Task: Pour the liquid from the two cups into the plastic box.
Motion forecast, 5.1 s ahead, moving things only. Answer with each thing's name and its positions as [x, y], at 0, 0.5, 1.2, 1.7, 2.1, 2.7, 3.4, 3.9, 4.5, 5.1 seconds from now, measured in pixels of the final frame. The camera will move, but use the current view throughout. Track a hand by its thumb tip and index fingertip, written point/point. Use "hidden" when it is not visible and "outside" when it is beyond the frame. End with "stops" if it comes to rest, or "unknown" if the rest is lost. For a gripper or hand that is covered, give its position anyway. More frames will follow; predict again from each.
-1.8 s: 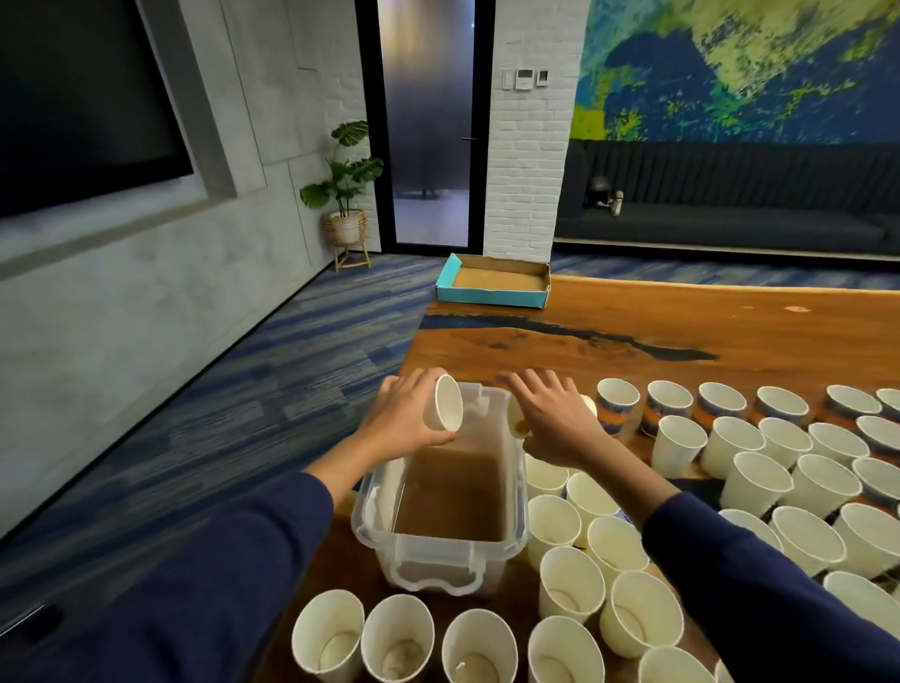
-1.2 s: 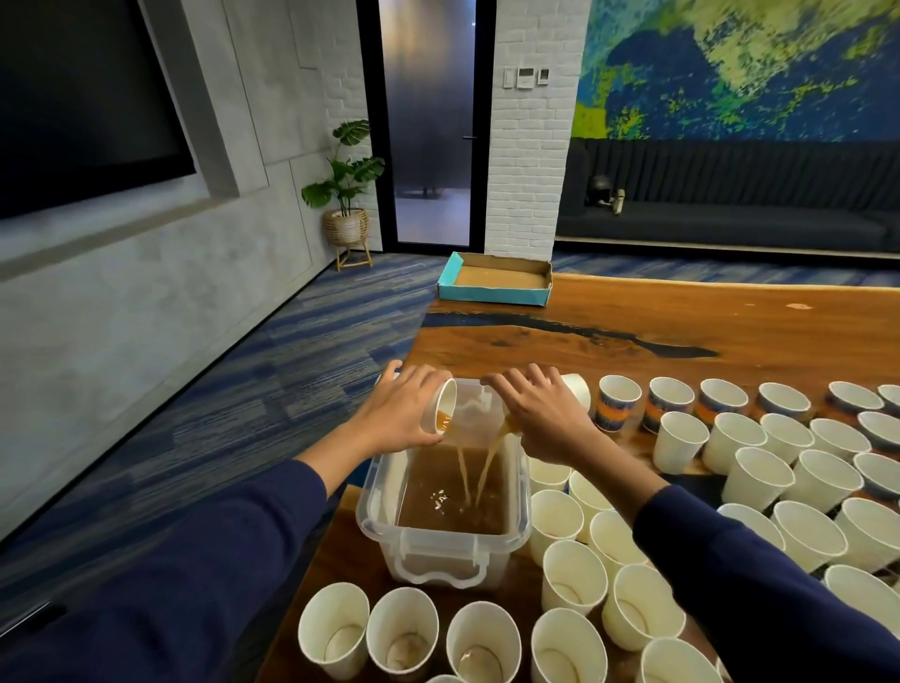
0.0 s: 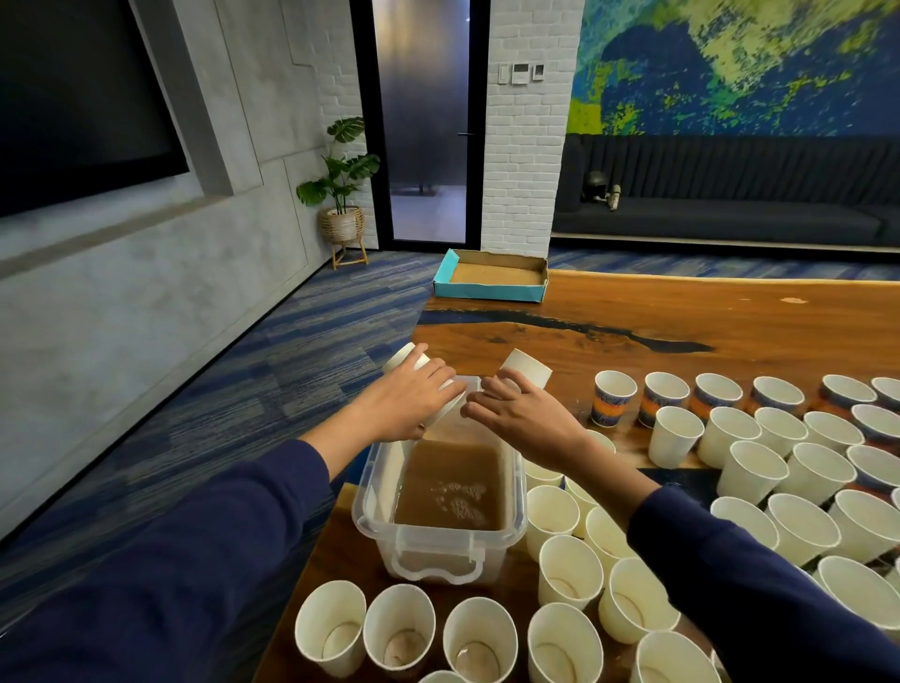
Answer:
white paper cup: [426, 384] [425, 385] [444, 381] [546, 369] [600, 379] [591, 403] [585, 417] stops
white paper cup: [512, 384] [511, 383] [540, 396] [649, 415] [672, 460] [649, 480] [652, 479] [654, 487] stops
white paper cup: [745, 525] [745, 525] [745, 525] [745, 525] [745, 525] [745, 525] [745, 525] [745, 525] [751, 530] [724, 535]
white paper cup: hidden hidden hidden [771, 615] [771, 615] [771, 615] [771, 615] [771, 615] [770, 611] [767, 584]
left hand: [431, 422]/[465, 376] [432, 423]/[467, 378] [469, 406]/[443, 339] [561, 382]/[538, 324] [621, 393]/[598, 347] [610, 419]/[592, 377] [588, 428]/[570, 398] [700, 488]/[703, 448] [754, 558]/[756, 482] [742, 549]/[720, 488]
right hand: [511, 463]/[470, 417] [509, 461]/[470, 417] [517, 416]/[538, 339] [623, 433]/[650, 379] [647, 477]/[673, 428] [626, 499]/[644, 443] [632, 499]/[648, 435] [718, 507]/[733, 454] [764, 623]/[787, 556] [765, 582]/[779, 521]

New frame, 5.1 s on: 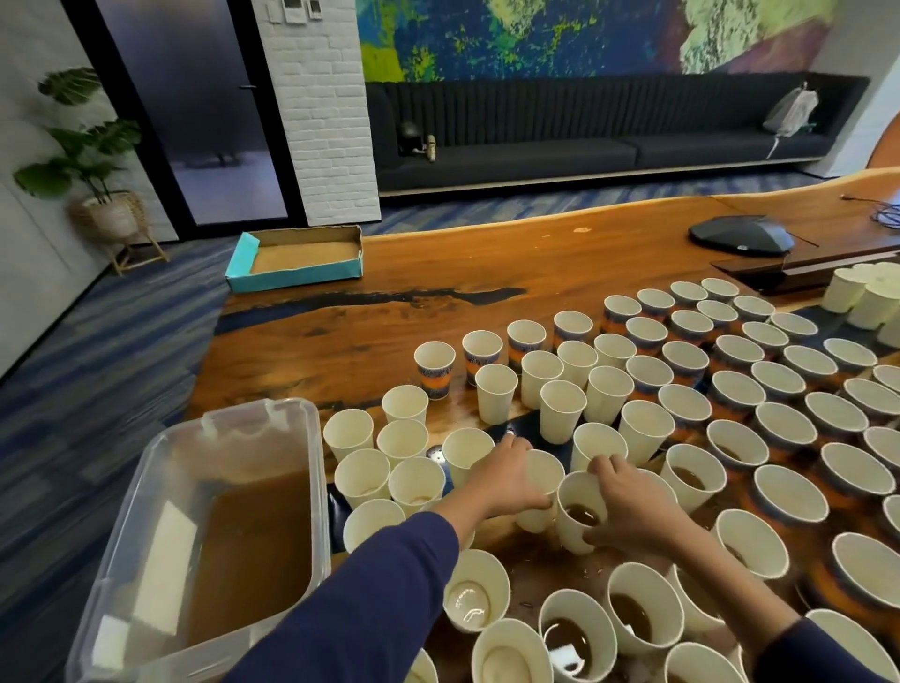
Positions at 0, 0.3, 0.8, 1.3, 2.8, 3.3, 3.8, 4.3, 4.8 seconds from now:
white paper cup: [539, 489] [508, 447] [377, 409] [205, 478] [148, 486] [144, 483] [151, 491] [148, 478] [264, 446]
white paper cup: [582, 513] [560, 458] [444, 413] [331, 445] [314, 434] [305, 431] [307, 435] [332, 431] [461, 409]
left hand: [554, 497]/[532, 440] [535, 448]/[497, 397] [391, 393]/[367, 372] [253, 499]/[207, 430] [182, 528]/[197, 437] [157, 526]/[196, 443] [122, 549]/[185, 484] [169, 550]/[189, 456] [296, 475]/[249, 374]
right hand: [574, 524]/[578, 459] [538, 475]/[559, 409] [403, 412]/[436, 355] [276, 510]/[302, 421] [272, 495]/[210, 457] [311, 547]/[241, 505] [317, 538]/[244, 504] [322, 528]/[256, 475] [429, 453]/[446, 370]

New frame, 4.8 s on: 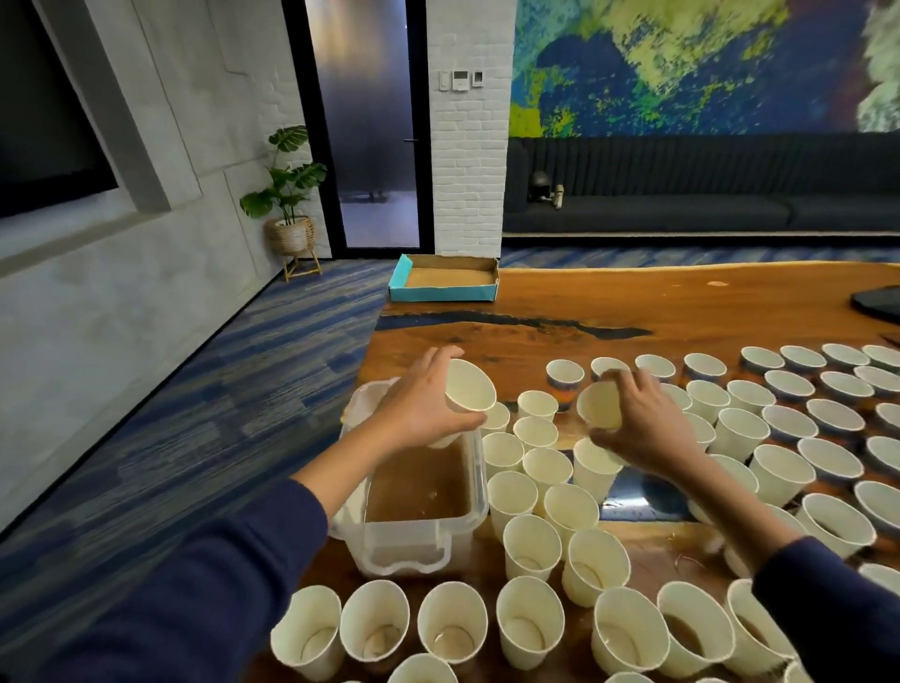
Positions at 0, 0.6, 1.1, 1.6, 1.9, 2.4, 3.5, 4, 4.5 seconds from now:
white paper cup: [460, 396] [619, 444] [637, 509] [647, 542] [638, 537] stops
white paper cup: [602, 408] [673, 503] [679, 541] stops
white paper cup: [692, 628] [692, 628] [692, 628] [692, 628] [692, 628] [698, 628] [469, 418] [368, 446] [357, 444]
white paper cup: [758, 628] [758, 628] [758, 628] [758, 628] [758, 628] [750, 623] [524, 403] [474, 440] [469, 439]
left hand: [490, 415]/[465, 341] [647, 461]/[628, 388] [680, 524]/[639, 466] [699, 567]/[668, 496] [724, 643]/[697, 560] [732, 661]/[699, 586] [505, 403]/[457, 374] [407, 466]/[377, 410] [390, 467]/[374, 403]
right hand: [581, 430]/[602, 368] [662, 517]/[669, 453] [691, 559]/[675, 478] [750, 594]/[714, 530] [759, 647]/[711, 561] [753, 635]/[704, 561] [500, 390]/[507, 332] [444, 432]/[455, 366] [450, 457]/[462, 381]

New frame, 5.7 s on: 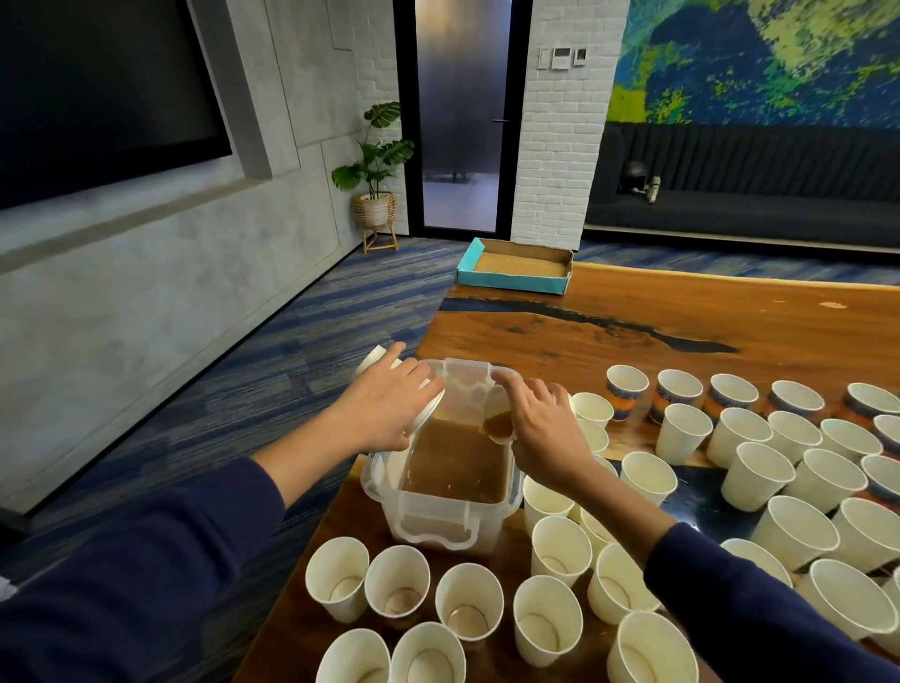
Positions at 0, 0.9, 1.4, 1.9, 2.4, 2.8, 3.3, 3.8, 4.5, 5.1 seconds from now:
white paper cup: [401, 389] [402, 390] [401, 405] [427, 431] [510, 451] [635, 454] [738, 464] [716, 495] [698, 513] [698, 513]
white paper cup: [512, 415] [509, 393] [520, 394] [513, 426] [616, 445] [757, 458] [774, 485] [759, 517] [760, 530] [760, 530]
left hand: [415, 431]/[442, 376] [410, 428]/[446, 381] [413, 439]/[440, 401] [444, 462]/[453, 389] [542, 480]/[539, 395] [674, 467]/[651, 380] [767, 497]/[744, 430] [738, 531]/[729, 462] [830, 600]/[836, 539] outside
right hand: [509, 428]/[492, 362] [503, 446]/[460, 408] [523, 479]/[481, 430] [506, 446]/[492, 376] [591, 466]/[612, 390] [728, 471]/[774, 413] [744, 487]/[773, 433] [722, 522]/[734, 467] [820, 576]/[804, 535] outside/[861, 646]

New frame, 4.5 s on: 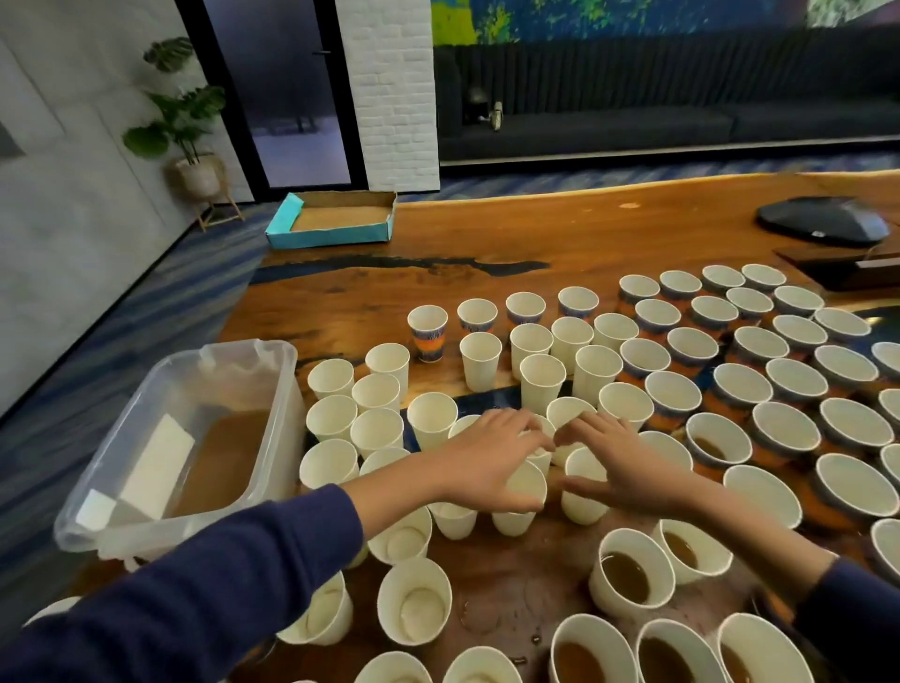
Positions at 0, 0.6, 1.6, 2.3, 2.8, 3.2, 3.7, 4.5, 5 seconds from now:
white paper cup: [592, 655] [592, 655] [549, 571] [213, 443] [85, 449] [77, 459] [75, 449] [60, 416] [62, 415]
white paper cup: [630, 572] [633, 576] [608, 529] [322, 413] [224, 427] [219, 431] [228, 424] [220, 399] [257, 389]
left hand: [549, 495]/[561, 434] outside/[609, 592] [561, 601]/[570, 498] [236, 444]/[204, 380] [126, 468]/[96, 393] [112, 479]/[101, 395] [116, 468]/[118, 384] [86, 453]/[131, 381] [87, 451]/[135, 381]
right hand: [545, 474]/[541, 437] [635, 609]/[589, 521] [593, 558]/[560, 473] [284, 417]/[276, 349] [176, 437]/[177, 366] [177, 447]/[176, 374] [182, 451]/[226, 354] [183, 435]/[203, 362] [212, 424]/[206, 352]

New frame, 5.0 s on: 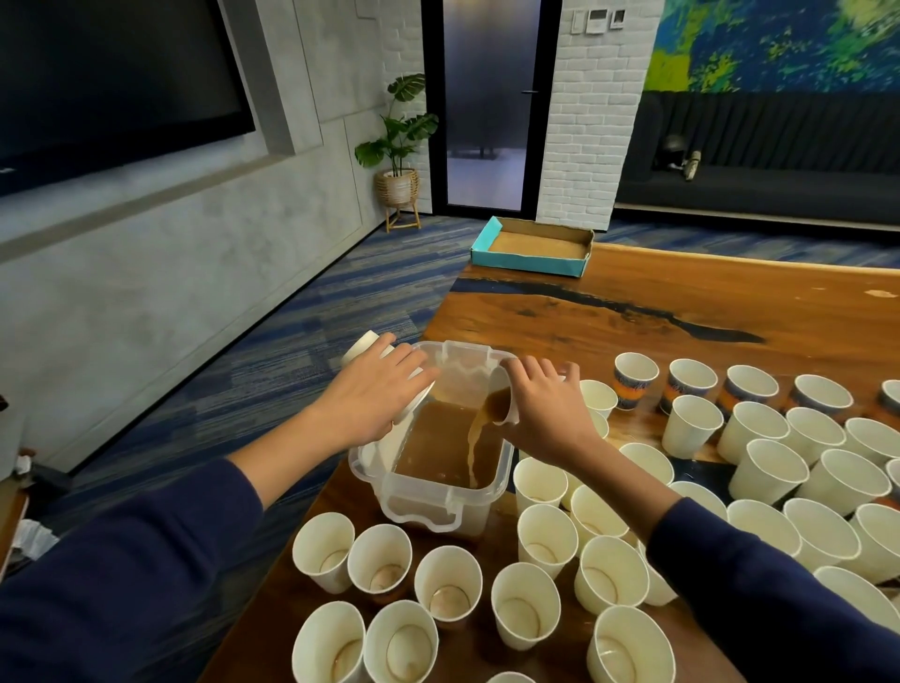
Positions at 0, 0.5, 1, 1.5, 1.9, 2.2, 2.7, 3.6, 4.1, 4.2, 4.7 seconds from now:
white paper cup: [387, 375] [388, 375] [388, 384] [382, 387] [458, 414] [609, 484] [758, 676] outside stops
white paper cup: [523, 397] [533, 383] [497, 389] [505, 382] [567, 408] [725, 514] outside outside stops
left hand: [396, 407]/[439, 363] [397, 405]/[439, 362] [390, 412]/[435, 374] [398, 421]/[432, 374] [469, 450]/[480, 369] [629, 532]/[646, 419] outside/[781, 604] outside outside outside outside
right hand: [485, 416]/[493, 354] [509, 430]/[497, 366] [513, 438]/[470, 400] [513, 439]/[469, 396] [544, 436]/[566, 350] [690, 543]/[695, 438] outside/[824, 614] outside outside outside outside

